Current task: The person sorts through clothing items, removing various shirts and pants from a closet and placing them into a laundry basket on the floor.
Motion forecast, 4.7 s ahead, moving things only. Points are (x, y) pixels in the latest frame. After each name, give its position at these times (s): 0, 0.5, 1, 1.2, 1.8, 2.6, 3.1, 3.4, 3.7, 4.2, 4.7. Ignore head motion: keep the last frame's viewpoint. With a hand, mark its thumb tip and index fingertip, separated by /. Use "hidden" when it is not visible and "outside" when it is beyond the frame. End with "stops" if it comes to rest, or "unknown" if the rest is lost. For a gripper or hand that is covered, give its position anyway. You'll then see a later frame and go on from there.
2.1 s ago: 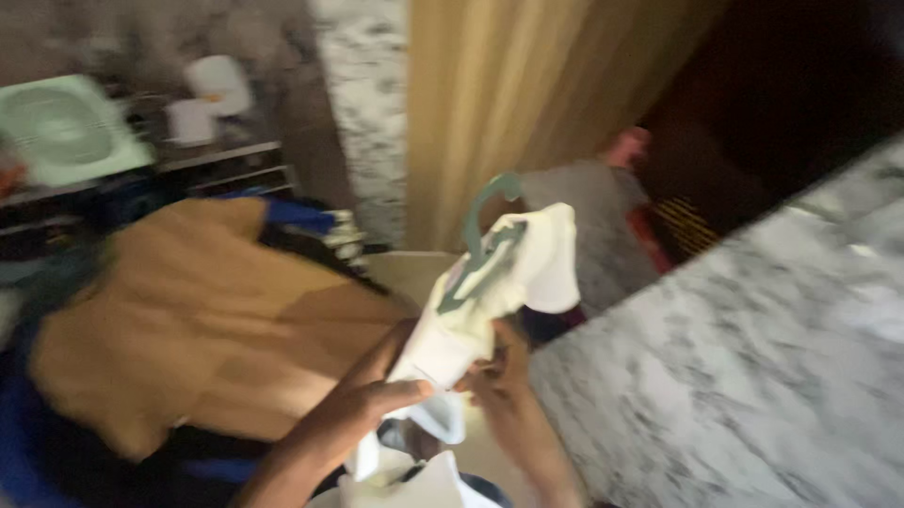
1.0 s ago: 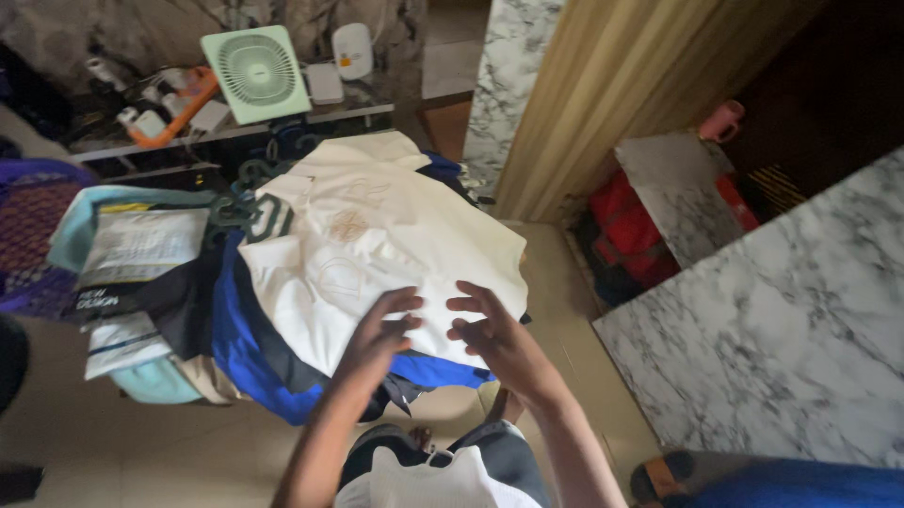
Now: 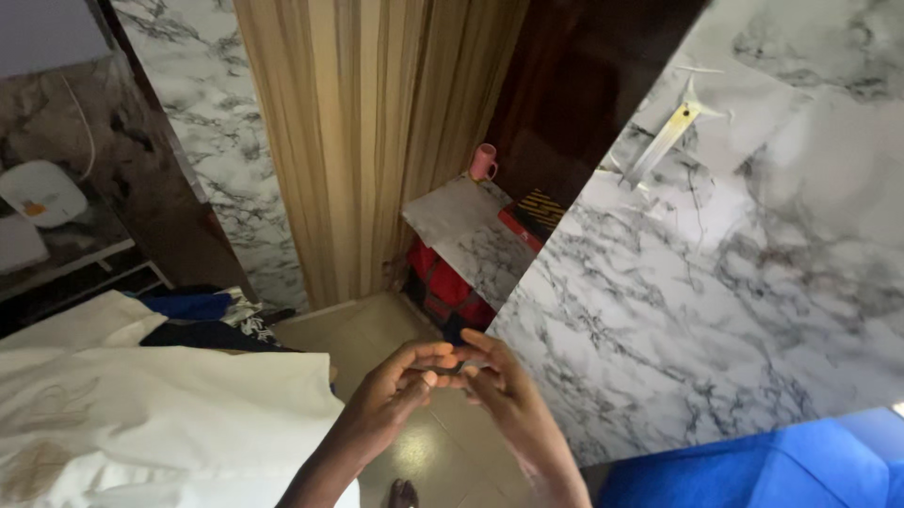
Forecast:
marble-patterned closet door: (720, 268) (720, 268) (720, 268) (719, 246) (693, 239) outside outside outside outside outside outside
left hand: (432, 379)/(444, 353) (450, 301)/(460, 286) (483, 210)/(485, 189) (519, 195)/(513, 168) (499, 295)/(491, 272) (521, 388)/(540, 383) (481, 327)/(498, 323) (486, 320)/(505, 317) (508, 285)/(526, 283) (550, 177)/(569, 176) (599, 60)/(613, 57)
right hand: (471, 373)/(467, 339) (444, 306)/(440, 288) (465, 228)/(484, 203) (467, 248)/(488, 234) (449, 318)/(463, 286) outside/(654, 494) outside outside outside (690, 324)/(712, 303) (769, 139)/(770, 127)

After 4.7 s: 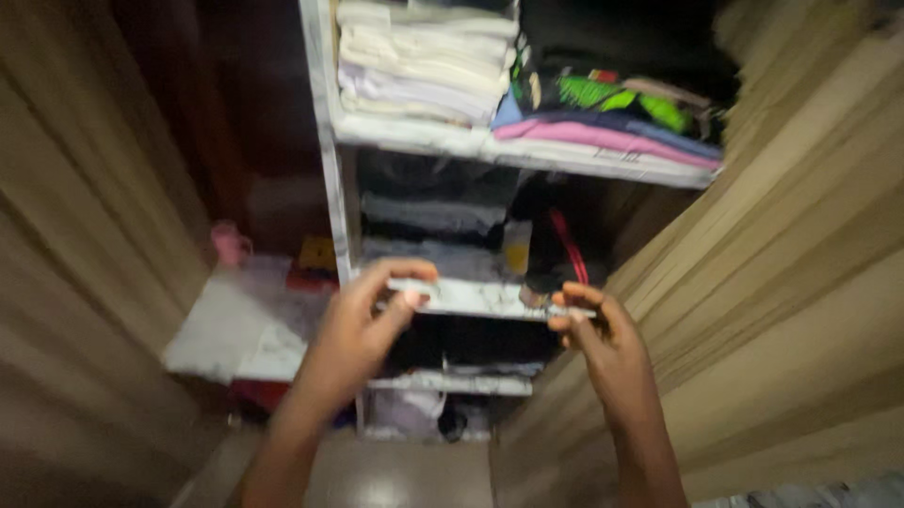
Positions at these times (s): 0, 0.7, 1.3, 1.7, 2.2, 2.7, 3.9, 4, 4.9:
folded charcoal pants: (487, 346) (477, 321) (455, 300) (382, 337) (312, 396) outside hidden hidden hidden
folded black pants: hidden hidden hidden (486, 313) (487, 321) (343, 381) hidden hidden hidden
left hand: (416, 290)/(427, 271) (415, 291)/(421, 280) (409, 299)/(410, 307) (379, 350)/(379, 351) (326, 426)/(315, 428) outside unknown
right hand: (575, 309)/(568, 285) (488, 315)/(479, 334) (437, 311)/(434, 312) (475, 338)/(468, 356) (502, 315)/(493, 318) (397, 338)/(388, 324) unknown

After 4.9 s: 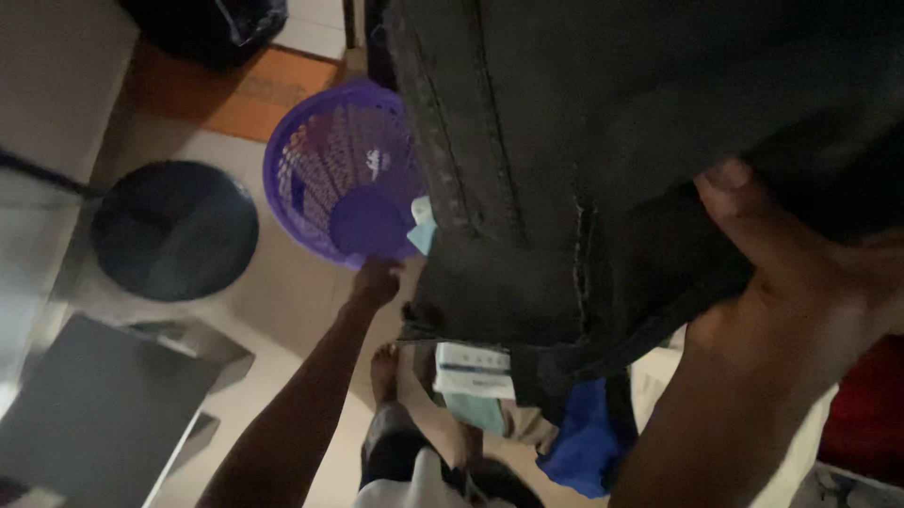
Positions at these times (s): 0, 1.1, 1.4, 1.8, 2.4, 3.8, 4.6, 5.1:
folded charcoal pants: (565, 183) (274, 151) (335, 229) stops
folded black pants: (819, 183) (370, 205) hidden hidden hidden hidden hidden hidden
purple laundry basket: (350, 176) (247, 247) (299, 199) stops
left hand: (397, 267)/(400, 256) (282, 280)/(262, 261) (316, 260)/(321, 241) (472, 354)/(495, 328) outside outside outside outside
right hand: (688, 204)/(721, 199) (309, 209)/(345, 182) (385, 284)/(398, 266) (502, 357)/(516, 320) outside outside outside outside

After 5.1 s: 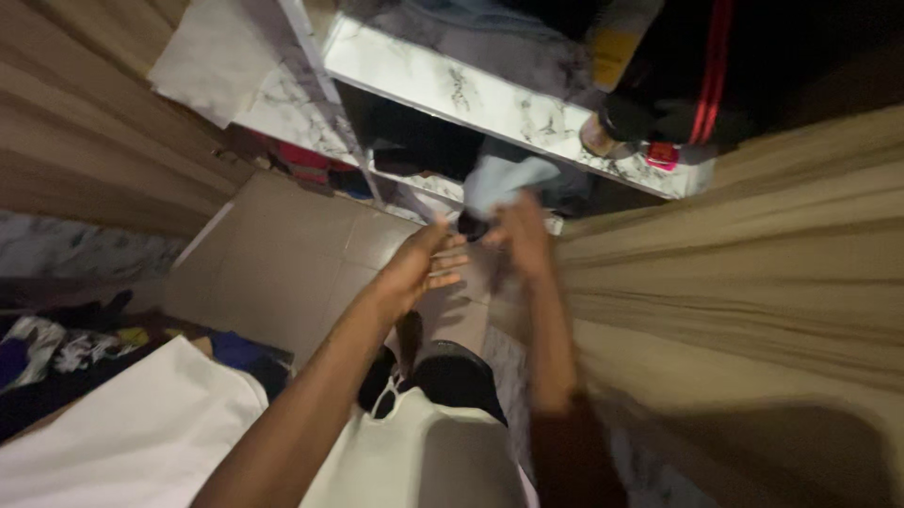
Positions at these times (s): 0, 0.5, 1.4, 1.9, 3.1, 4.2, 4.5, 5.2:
light blue jeans: (516, 183) (454, 206) (361, 261) (125, 392) outside outside outside outside
faded dark grey jeans: hidden hidden (551, 165) outside outside outside outside outside
left hand: (443, 224)/(456, 231) (416, 220)/(436, 204) (333, 270)/(335, 251) (221, 406)/(174, 347) outside unknown
right hand: (508, 207)/(506, 198) (548, 197)/(539, 202) (560, 173)/(554, 176) outside/(3, 494) outside outside outside outside

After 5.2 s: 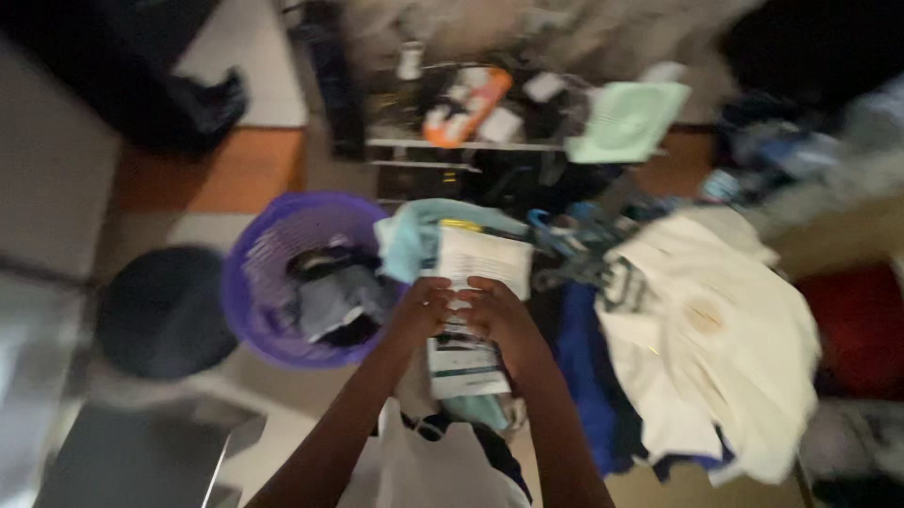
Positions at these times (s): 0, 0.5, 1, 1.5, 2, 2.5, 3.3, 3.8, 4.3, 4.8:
left hand: (446, 303)/(446, 292) (630, 427)/(632, 408) outside outside outside outside outside outside outside outside
right hand: (476, 293)/(468, 285) (719, 488)/(710, 445) outside outside outside outside outside outside outside outside

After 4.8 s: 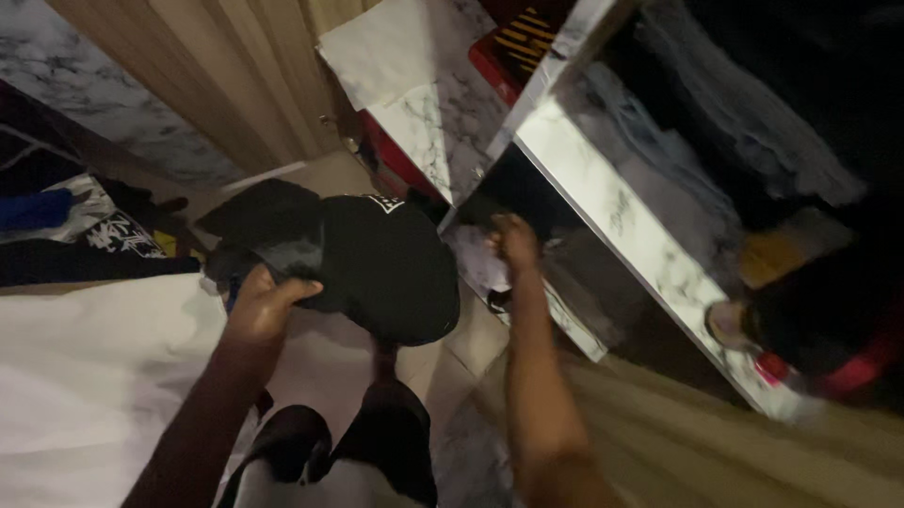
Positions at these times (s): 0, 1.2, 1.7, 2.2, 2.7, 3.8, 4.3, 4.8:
black garment with white logo: (353, 261) hidden hidden hidden outside hidden hidden hidden

